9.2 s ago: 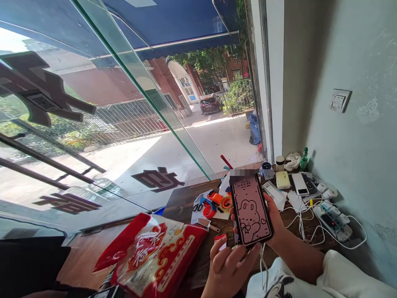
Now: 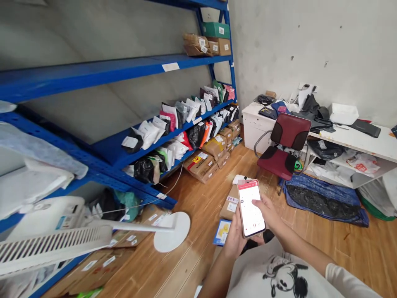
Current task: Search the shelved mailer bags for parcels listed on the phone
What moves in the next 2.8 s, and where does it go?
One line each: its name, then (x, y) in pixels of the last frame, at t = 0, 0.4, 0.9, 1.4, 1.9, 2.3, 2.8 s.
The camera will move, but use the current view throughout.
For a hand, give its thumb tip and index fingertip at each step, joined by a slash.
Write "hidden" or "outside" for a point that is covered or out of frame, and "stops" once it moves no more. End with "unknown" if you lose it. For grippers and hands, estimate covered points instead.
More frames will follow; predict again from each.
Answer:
left hand: (236, 212)/(240, 200) (235, 210)/(238, 199) (231, 212)/(231, 202) (233, 212)/(231, 202) (232, 212)/(229, 201) (233, 209)/(232, 200) (233, 208)/(233, 198)
right hand: (250, 202)/(250, 198) (250, 197)/(246, 190) (247, 203)/(245, 199) (245, 205)/(242, 198) (252, 208)/(242, 204) (248, 209)/(242, 202) (251, 212)/(242, 201)

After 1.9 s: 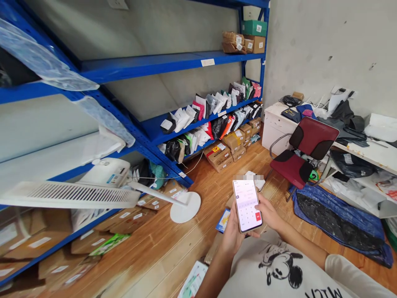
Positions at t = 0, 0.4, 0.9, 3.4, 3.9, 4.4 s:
smartphone: (247, 205) (248, 204) (249, 203) (250, 134) (229, 124) (212, 116)
red mailer bag: (198, 108) (198, 108) (198, 108) (198, 108) (198, 108) (184, 107)
left hand: (236, 206)/(235, 195) (237, 205)/(238, 195) (237, 203)/(239, 193) (238, 129)/(241, 131) (196, 100)/(196, 97) (187, 103)/(190, 103)
right hand: (255, 209)/(247, 202) (251, 208)/(247, 200) (253, 212)/(247, 198) (255, 127)/(249, 133) unknown

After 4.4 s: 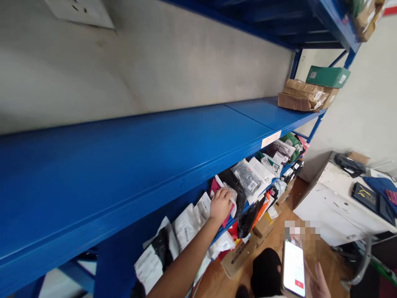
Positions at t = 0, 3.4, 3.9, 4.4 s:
smartphone: (294, 261) (233, 199) (235, 199) (243, 194)
red mailer bag: (216, 189) (212, 201) stops
right hand: (304, 263)/(291, 249) (236, 200)/(228, 194) (245, 208)/(229, 194) (252, 202)/(238, 189)

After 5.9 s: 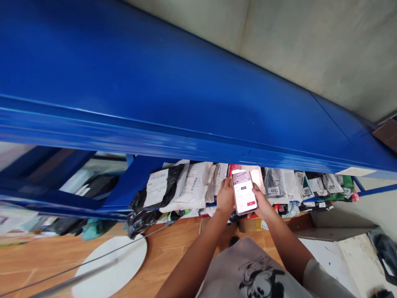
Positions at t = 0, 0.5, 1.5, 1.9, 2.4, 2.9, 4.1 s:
smartphone: (244, 191) (244, 192) (274, 198) (273, 200) (235, 196) (233, 195) (264, 205)
red mailer bag: (234, 169) (233, 168) (239, 177) (238, 182) stops
small white mailer bag: (211, 182) (211, 182) (211, 182) (211, 182) (213, 174) (211, 176) (214, 173)
left hand: (234, 190)/(235, 180) (235, 191)/(237, 181) (240, 191)/(239, 182) (235, 192)/(234, 186) (224, 188)/(224, 183) (225, 189)/(225, 183) (222, 185)/(223, 180)
right hand: (249, 190)/(243, 183) (249, 190)/(243, 184) (274, 217)/(269, 185) (280, 218)/(272, 188) (239, 204)/(234, 186) (236, 202)/(233, 184) (272, 226)/(262, 193)

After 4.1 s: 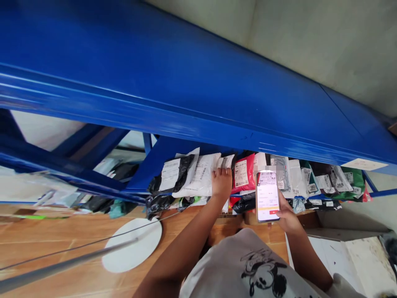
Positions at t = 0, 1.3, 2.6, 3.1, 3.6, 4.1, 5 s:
smartphone: (267, 195) (222, 181) (221, 180) (220, 180) (221, 180) (232, 188) (254, 213)
small white mailer bag: (221, 164) (218, 157) (218, 157) (216, 156) (217, 156) (216, 165) (215, 165)
left hand: (228, 175)/(229, 171) (212, 177)/(213, 173) (211, 178)/(213, 172) (211, 178)/(213, 173) (213, 178)/(215, 170) (214, 180)/(217, 169) (212, 182)/(217, 171)
right hand: (273, 214)/(266, 184) (225, 188)/(222, 174) (223, 187)/(222, 171) (222, 187)/(221, 171) (223, 189)/(221, 172) (234, 207)/(231, 178) (249, 232)/(259, 201)

